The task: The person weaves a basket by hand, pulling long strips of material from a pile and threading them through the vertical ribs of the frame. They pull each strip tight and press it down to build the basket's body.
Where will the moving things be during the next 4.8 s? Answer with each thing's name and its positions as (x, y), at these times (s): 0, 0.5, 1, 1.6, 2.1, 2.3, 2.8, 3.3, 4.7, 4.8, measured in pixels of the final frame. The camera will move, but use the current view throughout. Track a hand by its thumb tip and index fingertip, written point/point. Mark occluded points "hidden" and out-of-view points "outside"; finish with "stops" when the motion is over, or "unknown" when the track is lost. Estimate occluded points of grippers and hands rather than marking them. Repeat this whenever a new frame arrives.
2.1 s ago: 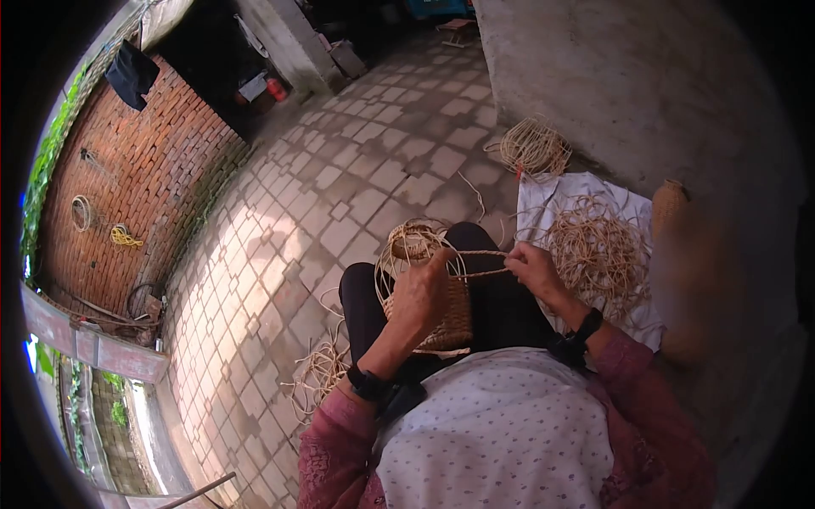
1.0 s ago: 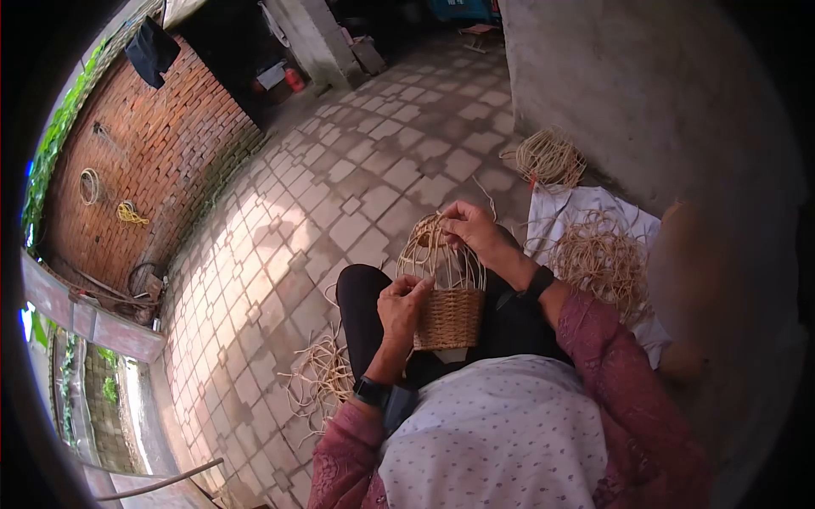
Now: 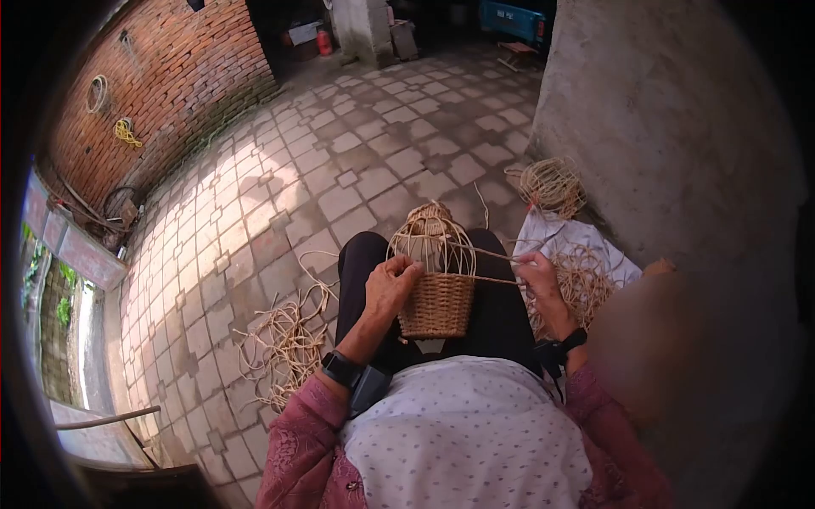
partly woven wicker basket: (434, 275) (433, 271) (421, 274) (412, 276) (418, 275) (417, 275) (430, 276) stops
tan weaving strip: (498, 280) (493, 279) (505, 258) (485, 264) (469, 269) (513, 281) (478, 280) (462, 232) (450, 239) (459, 253)
left hand: (418, 268)/(414, 275) (445, 267)/(451, 255) (449, 276)/(454, 268) (437, 275)/(440, 268) (442, 277)/(444, 271) (438, 275)/(440, 268) (423, 279)/(419, 282) (428, 283)/(416, 283) (427, 277)/(417, 275) (419, 271)/(416, 267)
right hand: (513, 272)/(517, 259) (490, 239)/(500, 224) (546, 285)/(548, 285) (510, 287)/(519, 287) (477, 276)/(488, 279) (593, 310)/(594, 317) (481, 290)/(467, 298) (438, 247)/(434, 246) (451, 250)/(455, 238) (469, 263)/(471, 255)

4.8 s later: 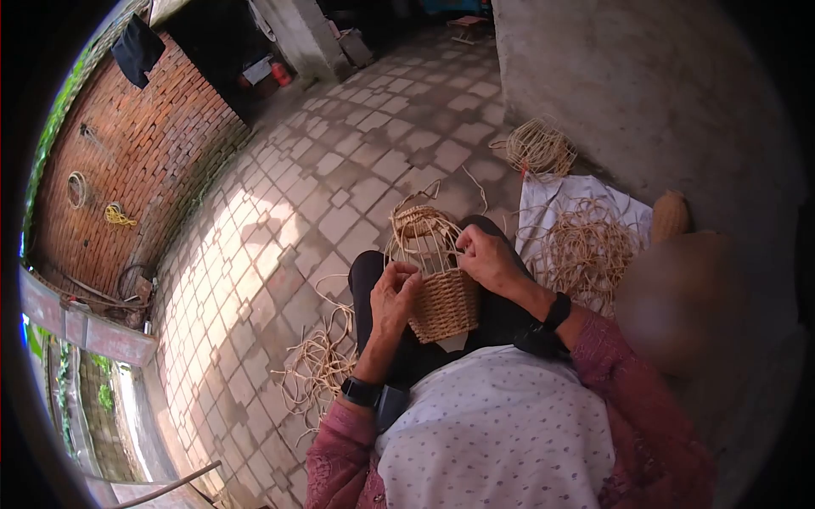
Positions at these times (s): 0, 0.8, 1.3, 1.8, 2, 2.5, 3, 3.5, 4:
partly woven wicker basket: (433, 276) (431, 273) (430, 256) (434, 269) (438, 274) (433, 273) (435, 269) (438, 276) (431, 277)
tan weaving strip: (451, 247) (503, 274) (462, 259) (490, 246) (513, 252) (471, 269) (489, 256) (468, 235) (428, 242)
left hand: (416, 276)/(412, 272) (444, 273)/(448, 262) (424, 262)/(422, 249) (418, 271)/(413, 265) (428, 273)/(423, 275) (427, 288)/(417, 278) (434, 273)/(434, 257) (428, 281)/(425, 276) (416, 280)/(410, 270)
right hand: (463, 254)/(463, 245) (627, 268)/(637, 269) (472, 267)/(472, 257) (544, 216)/(543, 221) (573, 192)/(570, 184) (470, 281)/(471, 279) (489, 248)/(480, 260) (470, 224)/(466, 231) (440, 255)/(438, 249)

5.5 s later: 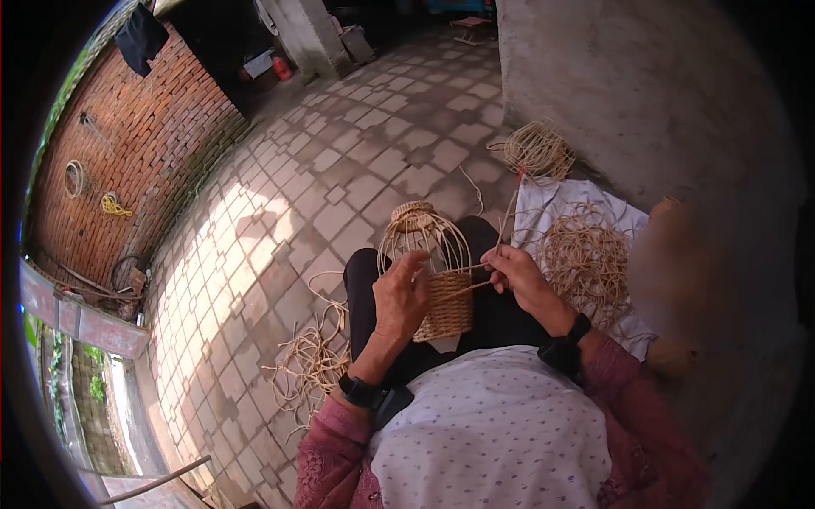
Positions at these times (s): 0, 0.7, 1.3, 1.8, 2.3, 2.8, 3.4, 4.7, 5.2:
partly woven wicker basket: (429, 272) (426, 276) (430, 274) (430, 276) (432, 274) (432, 280) (432, 279) (440, 237) (438, 271)
tan weaving strip: (486, 263) (464, 238) (459, 247) (477, 263) (460, 243) (451, 251) (466, 264) (497, 272) (505, 259)
left hand: (423, 268)/(423, 258) (410, 279)/(409, 270) (447, 270)/(449, 258) (410, 270)/(410, 261) (455, 264)/(462, 251) (416, 271)/(419, 263) (449, 261)/(452, 252) (410, 234)/(411, 233) (396, 279)/(399, 278)
right hand: (489, 254)/(484, 262) (459, 256)/(462, 253) (462, 244)/(463, 239) (476, 261)/(475, 263) (462, 242)/(468, 239) (454, 257)/(454, 247) (469, 263)/(470, 266) (469, 337)/(468, 353) (616, 249)/(622, 256)

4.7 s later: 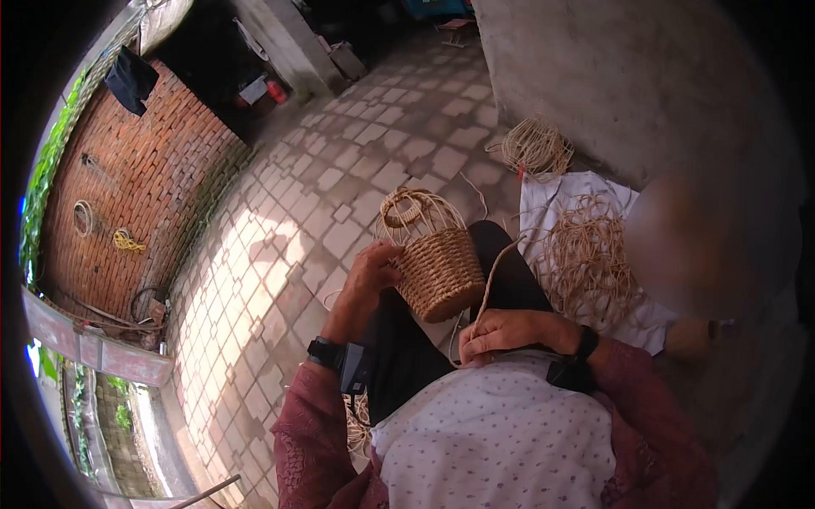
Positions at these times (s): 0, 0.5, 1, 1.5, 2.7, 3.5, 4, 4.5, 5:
partly woven wicker basket: (430, 253) (435, 285) (436, 289) (440, 280) (424, 285) (426, 280) (432, 285) stops
tan weaving strip: (489, 282) (507, 263) (491, 249) (489, 243) (430, 231) (478, 265) (438, 229) (476, 267) (434, 226)
left hand: (400, 254)/(402, 252) (395, 296)/(397, 295) (393, 311)/(396, 313) (371, 283)/(367, 274) (419, 290)/(416, 292) (423, 284)/(423, 270) (413, 287)/(412, 277) (421, 279)/(422, 262) (418, 279)/(413, 268)
right hand: (465, 348)/(467, 363) (618, 241)/(626, 248) (490, 255)/(486, 278) (457, 261)/(471, 261) (417, 262)/(420, 254) (486, 253)/(489, 259) (435, 251)/(437, 243) (487, 256)/(491, 254) (447, 248)/(450, 240)

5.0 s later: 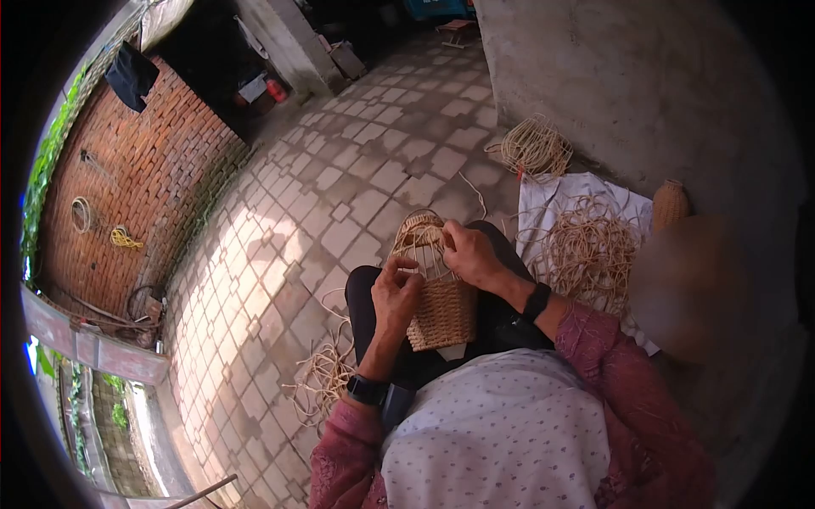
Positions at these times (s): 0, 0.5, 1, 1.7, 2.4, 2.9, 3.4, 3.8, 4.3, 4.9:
tan weaving strip: (436, 224) (491, 263) (492, 249) (506, 264) (475, 275) (455, 222) (479, 269) (444, 230) (480, 274) (467, 258)
left hand: (419, 277)/(414, 266) (414, 277)/(403, 277) (408, 276)/(400, 276) (402, 287)/(391, 288) (431, 276)/(431, 273) (434, 276)/(431, 269) (423, 272)/(417, 256) (430, 276)/(434, 259) (413, 284)/(409, 274) (402, 290)/(406, 287)
right hand: (448, 246)/(451, 238) (520, 246)/(525, 234) (525, 259)/(525, 240) (584, 249)/(584, 258) (485, 263)/(482, 271) (440, 250)/(442, 248) (494, 261)/(497, 262) (448, 236)/(451, 233) (501, 261)/(504, 253) (485, 250)/(473, 264)

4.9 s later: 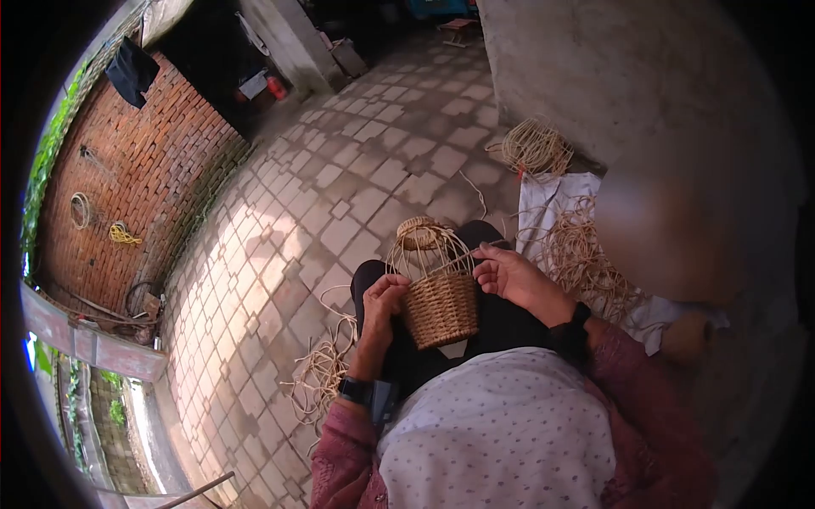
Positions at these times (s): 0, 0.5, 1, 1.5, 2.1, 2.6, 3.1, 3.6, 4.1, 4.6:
partly woven wicker basket: (433, 282) (434, 282) (436, 280) (431, 284) (427, 287) (416, 291) (420, 287) (431, 287) (425, 288) (425, 288)
tan weaving strip: (469, 256) (476, 262) (443, 211) (492, 261) (502, 259) (483, 258) (486, 255) (467, 257) hidden hidden
long tan weaving strip: hidden hidden hidden hidden hidden (576, 319) (577, 301) (501, 277) (448, 246) (460, 272)
left hand: (402, 287)/(406, 284) (438, 268)/(440, 263) (431, 269)/(431, 261) (430, 271)/(429, 267) (438, 274)/(433, 282) (427, 273)/(423, 278) (430, 272)/(426, 276) (433, 283)/(427, 274) (261, 264)/(270, 261) (190, 304)/(191, 300)
right hand: (486, 248)/(474, 262) (485, 252)/(486, 257) (442, 249)/(442, 240) (535, 246)/(536, 243) (577, 319)/(579, 329) (566, 327)/(565, 334) (571, 310)/(572, 313) (505, 292)/(494, 277) (599, 221)/(595, 219) (687, 222)/(688, 217)

